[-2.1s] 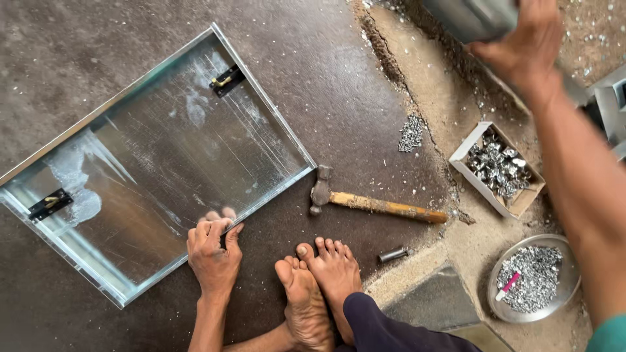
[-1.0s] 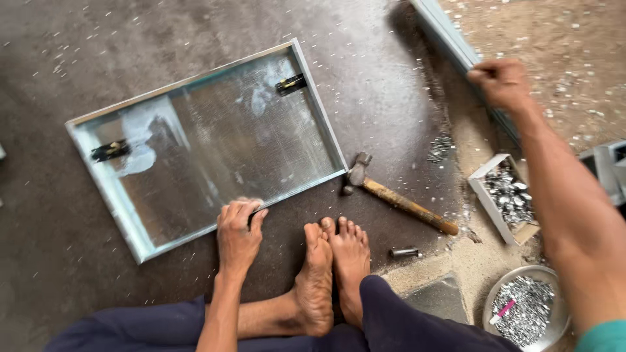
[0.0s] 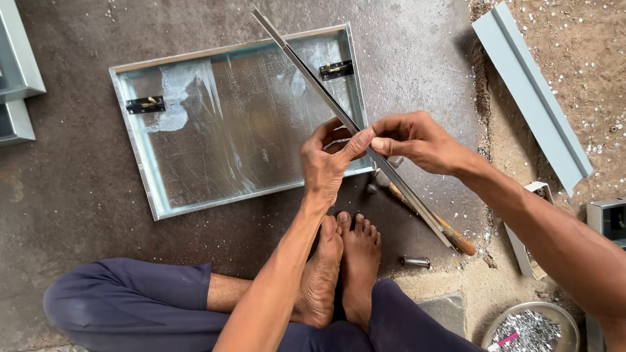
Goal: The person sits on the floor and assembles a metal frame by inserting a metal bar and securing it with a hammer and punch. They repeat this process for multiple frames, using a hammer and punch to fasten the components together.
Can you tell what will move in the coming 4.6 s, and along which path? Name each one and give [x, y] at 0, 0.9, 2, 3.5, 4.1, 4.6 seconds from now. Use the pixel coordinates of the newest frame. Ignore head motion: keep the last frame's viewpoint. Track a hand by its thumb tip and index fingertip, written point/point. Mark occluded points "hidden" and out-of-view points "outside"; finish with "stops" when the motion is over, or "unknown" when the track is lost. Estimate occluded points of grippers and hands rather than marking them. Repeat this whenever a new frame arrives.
wooden-handled hammer: [416, 209] [416, 209] [408, 199] [418, 258] [418, 258] [424, 235]
short steel punch: [416, 262] [416, 262] [416, 262] [416, 262] [416, 262] [376, 193]
ribbed metal bar: [354, 132] [269, 133] [233, 141] [227, 154] [244, 150] [242, 152]
bunch of ribbed metal bars: [360, 137] [493, 68] [498, 137] stops
left hand: [367, 139]/[350, 122] [239, 135]/[250, 154] [154, 173]/[143, 145] [127, 190]/[114, 164] [150, 188]/[137, 158] [410, 272]/[415, 262]
right hand: [375, 144]/[362, 141] [523, 53]/[528, 46] [410, 211]/[424, 195] [345, 122]/[353, 127] [350, 125]/[365, 130] [437, 283]/[451, 277]

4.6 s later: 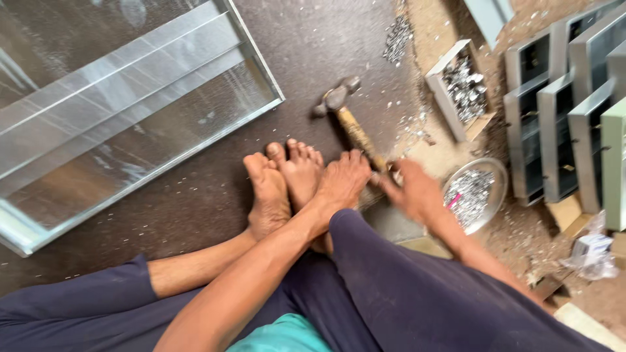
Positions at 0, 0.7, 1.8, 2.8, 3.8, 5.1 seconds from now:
wooden-handled hammer: [357, 132] [305, 52] hidden [356, 118] [356, 118] [551, 94]
short steel punch: [285, 101] outside outside outside outside [258, 27]
ribbed metal bar: [112, 100] [112, 100] [112, 100] [90, 99] [116, 85] [34, 82]
left hand: [354, 173]/[356, 162] outside outside outside [25, 192]/outside [256, 38]/[256, 22]
right hand: [381, 174]/[392, 164] [346, 121]/[340, 129] outside/[417, 26] [378, 13]/[383, 15] [271, 40]/[275, 31] [407, 120]/[390, 126]

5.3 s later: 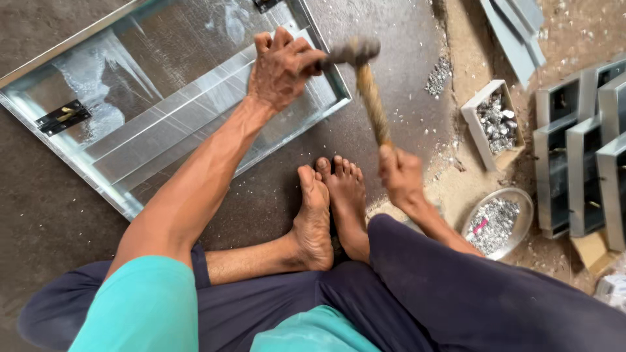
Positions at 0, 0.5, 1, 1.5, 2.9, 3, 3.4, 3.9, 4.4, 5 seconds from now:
rectangular metal frame panel with two latches: [176, 103] [176, 103] [183, 90] [196, 68] [208, 71] stops
wooden-handled hammer: [372, 98] [347, 130] [405, 157] [405, 157] [308, 101] [322, 97] [480, 109] [513, 97] [322, 88] [351, 63]
short steel punch: [318, 65] [266, 5] [209, 162] [216, 122] [210, 105] [201, 80] [233, 42] [262, 65] [254, 59] [174, 31]
left hand: [320, 65]/[322, 53] [274, 4]/outside [217, 164]/[214, 166] [218, 128]/[223, 131] [220, 107]/[221, 109] [220, 86]/[208, 75] [244, 53]/[241, 42] [264, 73]/[265, 52] [255, 63]/[255, 50] [182, 32]/[177, 22]
right hand: [388, 153]/[384, 171] [368, 164]/[370, 168] [436, 115]/[438, 112] [439, 86]/[441, 90] [342, 142]/[351, 153] [346, 138]/[352, 148] [415, 158]/[394, 143] [385, 124]/[381, 137] [355, 130]/[359, 151] [366, 111]/[359, 116]

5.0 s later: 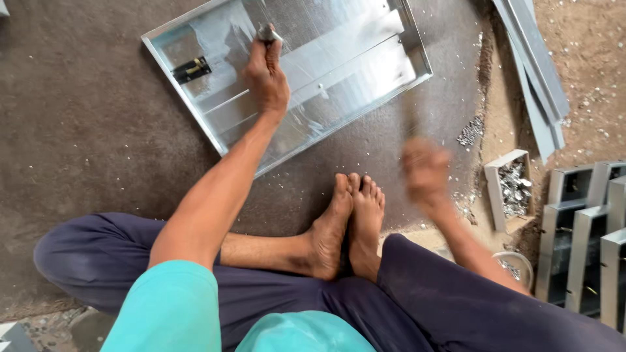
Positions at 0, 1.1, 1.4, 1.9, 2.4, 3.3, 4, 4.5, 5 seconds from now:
rectangular metal frame panel with two latches: [289, 64] [329, 59] [223, 44] [232, 71] [201, 91] [209, 90] [208, 87] [233, 88] [233, 88]
wooden-handled hammer: [413, 98] [422, 173] stops
short steel punch: [267, 35] [229, 103] [212, 132] [269, 124] [248, 153] [253, 157] [252, 155] [278, 153] [335, 34]
left hand: [274, 38]/[271, 29] outside [261, 121]/[242, 145] [298, 147]/[270, 131] [279, 170]/[249, 163] [283, 181]/[256, 165] [282, 179]/[254, 167] [306, 177]/[278, 162] [346, 37]/[338, 29]
right hand: [414, 141]/[404, 146] [407, 85]/[380, 104] [310, 127]/[323, 103] [458, 140]/[457, 136] [439, 107]/[441, 110] [343, 71]/[344, 78] [338, 72]/[342, 81] [353, 79]/[361, 92] [432, 208]/[442, 204]

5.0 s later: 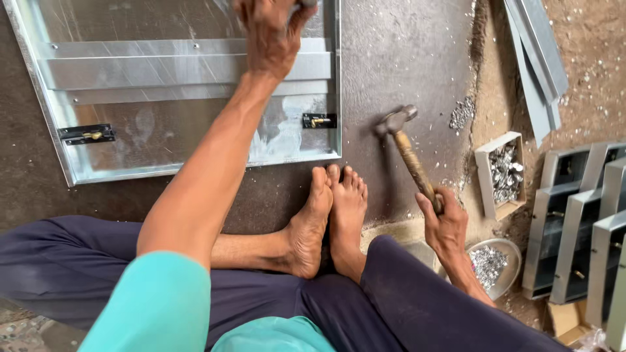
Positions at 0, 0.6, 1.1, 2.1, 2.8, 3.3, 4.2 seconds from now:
rectangular metal frame panel with two latches: [191, 70] [191, 70] [191, 70] [197, 76] [215, 69] stops
wooden-handled hammer: [411, 161] [480, 144] [622, 110] [409, 169] [409, 169] [444, 104] [514, 124]
short steel punch: [305, 4] [327, 41] outside [312, 134] [350, 113] [347, 19] [334, 3]
left hand: [317, 8]/outside [326, 53]/[323, 35] outside [324, 149]/[309, 131] [351, 130]/[341, 116] [351, 30]/outside [340, 17]/[327, 14]
right hand: [419, 195]/[430, 190] [479, 117]/[454, 116] [527, 110]/[494, 114] [435, 102]/[437, 98] [408, 177]/[423, 163] [424, 175]/[413, 178] [480, 145]/[459, 146]

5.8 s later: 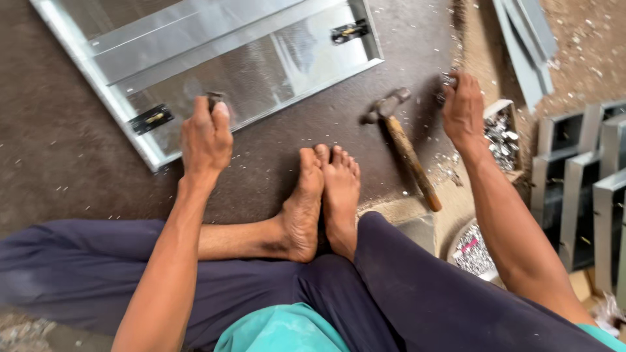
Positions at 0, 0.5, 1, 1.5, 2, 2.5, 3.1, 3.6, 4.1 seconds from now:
rectangular metal frame panel with two latches: [210, 44] [223, 39] [131, 51] [246, 65] [237, 53] [238, 51] [228, 33] stops
wooden-handled hammer: [406, 152] [406, 152] [406, 152] [400, 139] [272, 77] [266, 82] [322, 25] [318, 55] hidden
short steel punch: [214, 101] [213, 98] [224, 105] [233, 112] [237, 110] [234, 110] [245, 22] [249, 34] hidden
left hand: [219, 104]/[218, 110] [216, 102]/[218, 115] [175, 47]/[115, 22] [267, 129]/[237, 120] [266, 126]/[234, 110] [265, 125]/[234, 114] [244, 34]/[250, 14] [249, 31]/[250, 6] outside
right hand: [449, 82]/[453, 75] [440, 73]/[442, 72] [247, 57]/[254, 30] [416, 169]/[426, 172] [324, 119]/[337, 133] [322, 124]/[331, 136] [369, 104]/[357, 117] [337, 119]/[343, 136] [378, 96]/[362, 108]

